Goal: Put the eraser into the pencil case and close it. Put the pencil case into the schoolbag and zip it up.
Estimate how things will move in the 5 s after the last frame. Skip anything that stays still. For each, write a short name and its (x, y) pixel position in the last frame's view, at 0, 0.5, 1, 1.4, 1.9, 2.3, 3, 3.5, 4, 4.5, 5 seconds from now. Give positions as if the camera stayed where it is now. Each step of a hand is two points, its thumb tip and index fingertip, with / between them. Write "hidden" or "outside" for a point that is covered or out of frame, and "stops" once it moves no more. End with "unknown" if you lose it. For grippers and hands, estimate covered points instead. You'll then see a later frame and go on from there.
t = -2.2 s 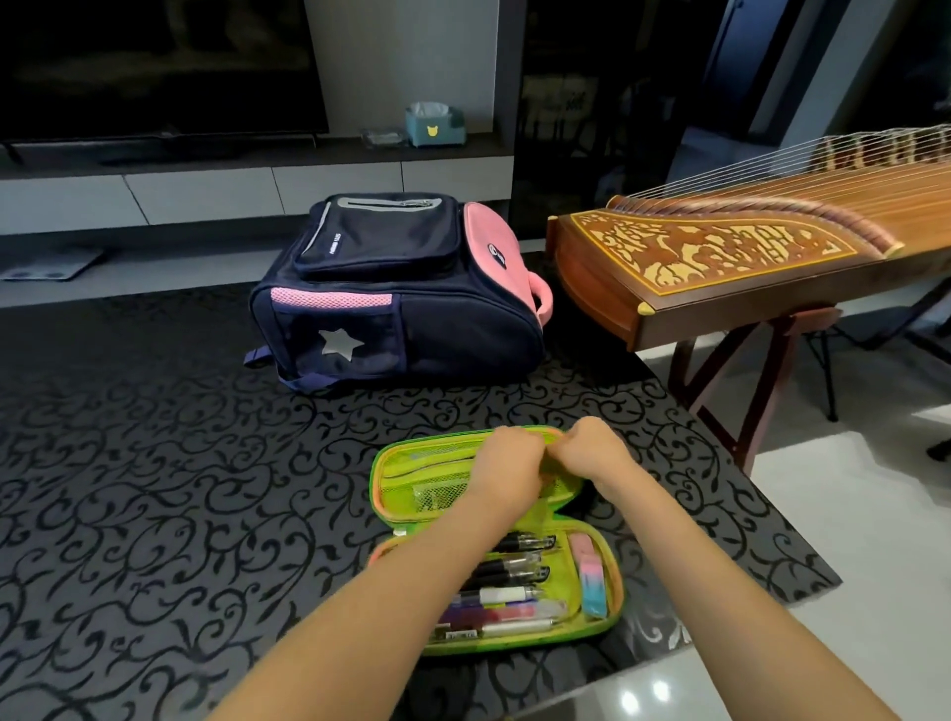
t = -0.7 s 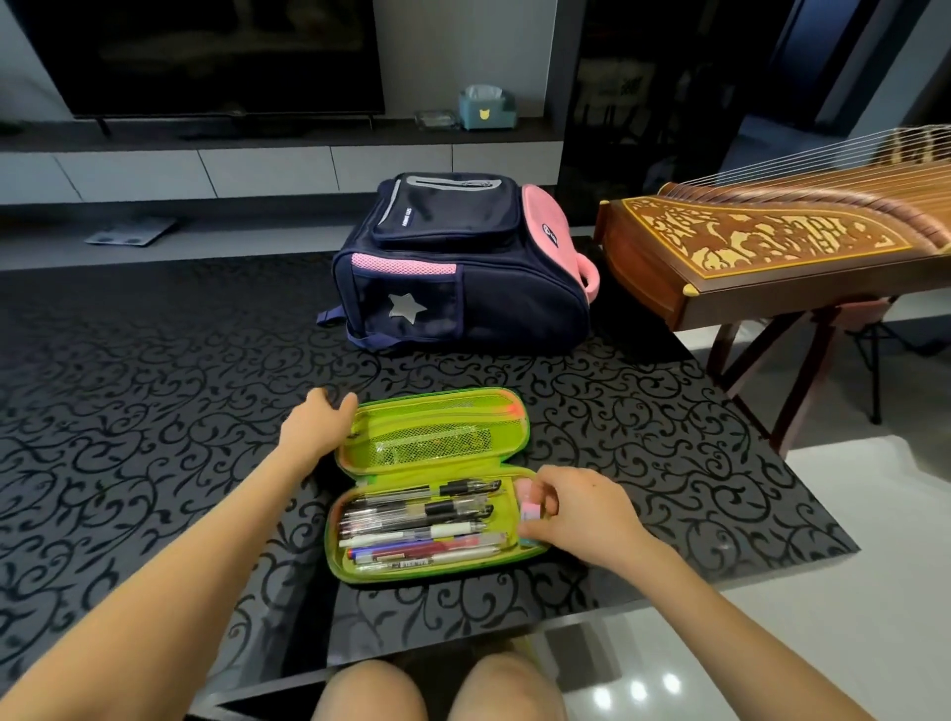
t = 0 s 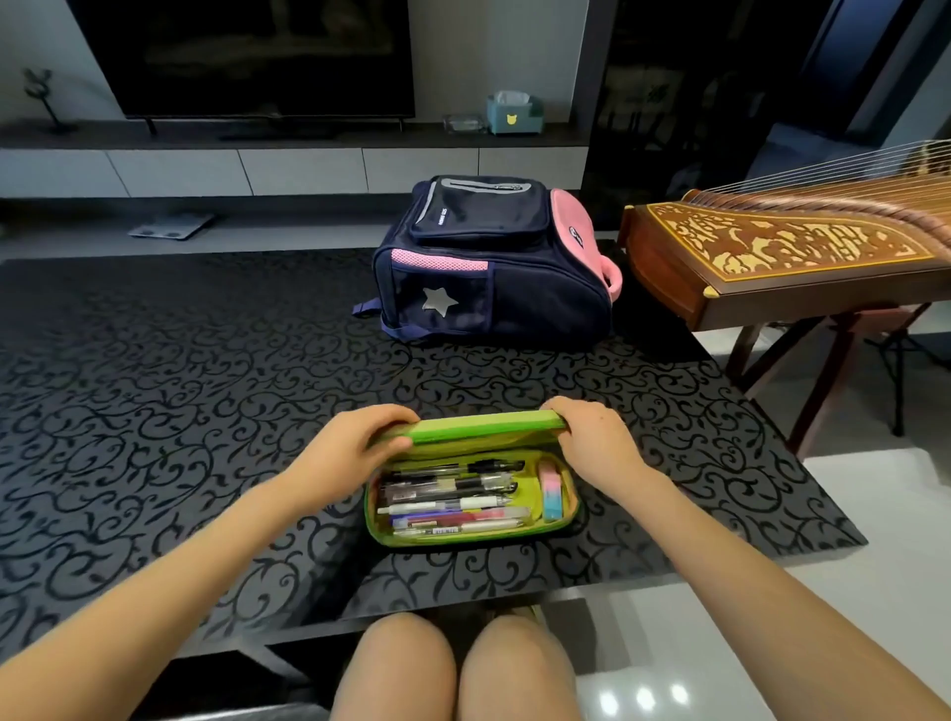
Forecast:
green pencil case: (471, 479) (467, 501) (462, 500) (461, 500) (461, 502) (457, 509) (464, 505) (468, 503) (457, 502) (484, 505) (642, 425)
left hand: (408, 435)/(422, 418) (408, 536)/(435, 513) (391, 431)/(405, 421) (406, 442)/(418, 467) (369, 456)/(375, 473) (324, 553)/(334, 555) (454, 541)/(446, 560) (415, 552)/(453, 445) (405, 548)/(455, 445) (410, 524)/(476, 440) (503, 371)/(514, 331)
right hand: (563, 427)/(540, 406) (563, 566)/(557, 503) (447, 548)/(450, 467) (447, 553)/(445, 467) (452, 544)/(448, 462) (450, 545)/(440, 463) (450, 536)/(444, 454) (436, 535)/(466, 549) (565, 551)/(583, 556) (503, 468)/(495, 420) (613, 456)/(675, 403)

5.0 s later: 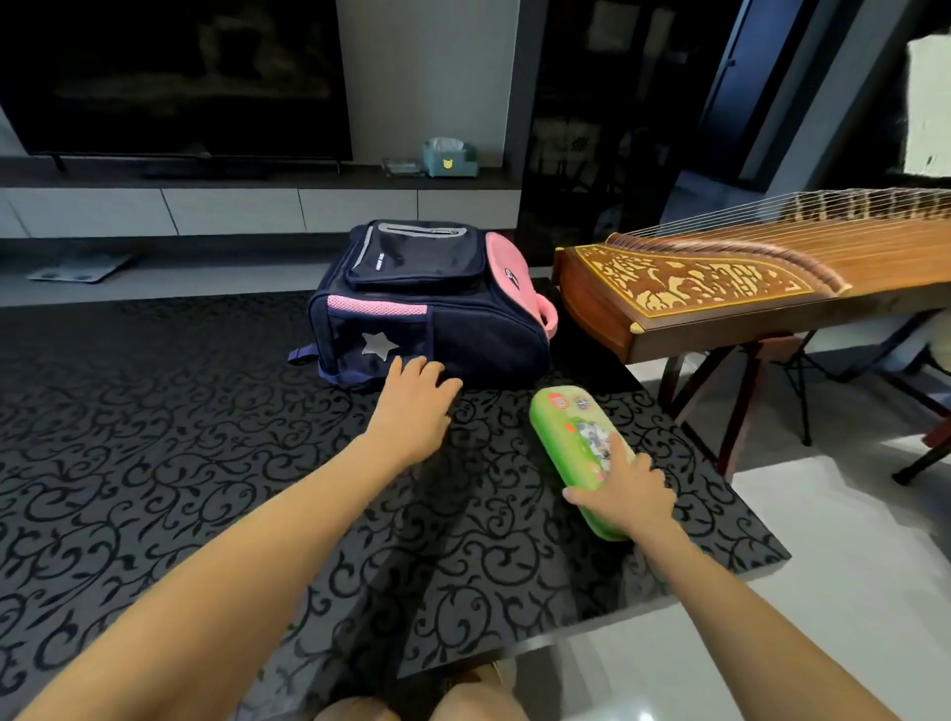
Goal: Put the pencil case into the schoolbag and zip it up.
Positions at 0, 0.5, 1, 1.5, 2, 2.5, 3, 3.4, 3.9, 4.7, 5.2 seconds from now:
green pencil case: (585, 458) (618, 440) (625, 440) (627, 450) stops
navy and pink schoolbag: (431, 305) (427, 301) (402, 355) (361, 406) (362, 425) (365, 424) (374, 434) (373, 453) (373, 453) (369, 437) (373, 440)
left hand: (449, 413)/(458, 371) (516, 334)/(532, 311) (345, 427)/(368, 426) (244, 472)/(196, 433) (236, 494)/(206, 492) (266, 485)/(259, 407) (415, 448)/(419, 371) (409, 478)/(426, 418) (309, 522)/(236, 429) (215, 485)/(225, 467) (224, 685)/(227, 670)
right hand: (561, 489)/(615, 432) (583, 472)/(647, 426) (584, 473)/(648, 428) (477, 540)/(471, 522) (468, 575)/(474, 578) (494, 562)/(496, 571) (512, 570)/(512, 576) (524, 591)/(528, 569) (528, 434)/(520, 454) (325, 476)/(307, 423) (367, 462)/(366, 400)

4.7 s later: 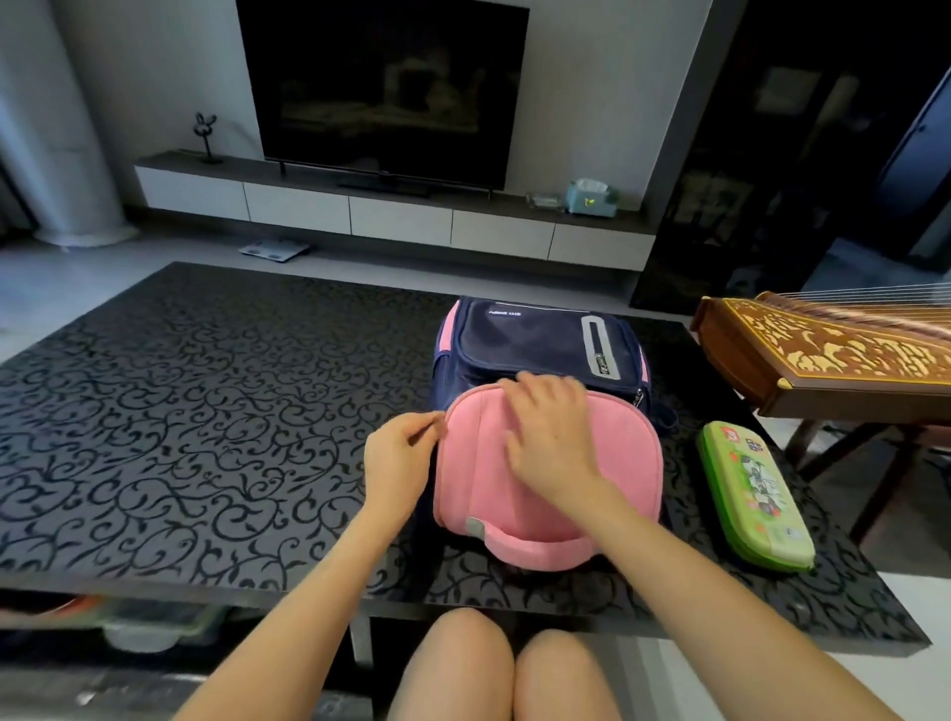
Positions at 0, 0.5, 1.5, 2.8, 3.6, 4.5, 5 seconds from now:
green pencil case: (755, 495) (755, 495) (755, 495) (573, 427) (555, 428) hidden hidden
navy and pink schoolbag: (544, 421) (541, 426) (575, 407) (598, 400) (573, 407) (584, 404) (583, 399)
left hand: (437, 426)/(444, 416) (401, 579)/(410, 567) (477, 364)/(470, 395) (513, 400)/(501, 421) (465, 522)/(479, 487) (463, 471)/(472, 498) (458, 442)/(470, 464)
right hand: (514, 440)/(506, 397) (538, 440)/(546, 392) (674, 531)/(675, 512) (557, 458)/(580, 423) (589, 498)/(567, 489) (611, 424)/(604, 375) (496, 482)/(502, 474)

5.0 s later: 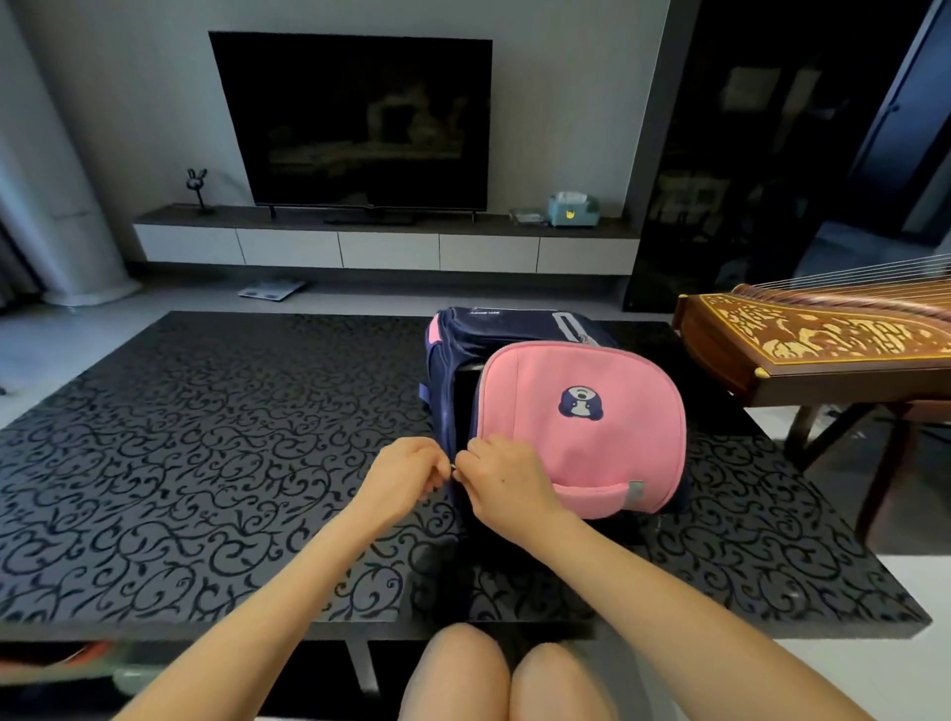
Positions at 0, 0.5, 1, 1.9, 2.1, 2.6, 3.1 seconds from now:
navy and pink schoolbag: (550, 406) (545, 409) (541, 425) (540, 433) (544, 431) (562, 397) (566, 354)
left hand: (433, 458)/(445, 478) (474, 488)/(454, 488) (477, 432)/(449, 411) (491, 406)/(465, 396) (477, 399)/(441, 419) (500, 434)/(490, 391) (512, 387)/(526, 333)
right hand: (475, 494)/(478, 486) (474, 450)/(477, 454) (549, 360)/(553, 380) (671, 534)/(684, 548) (601, 513)/(608, 540) (675, 426)/(693, 402) (639, 392)/(674, 351)

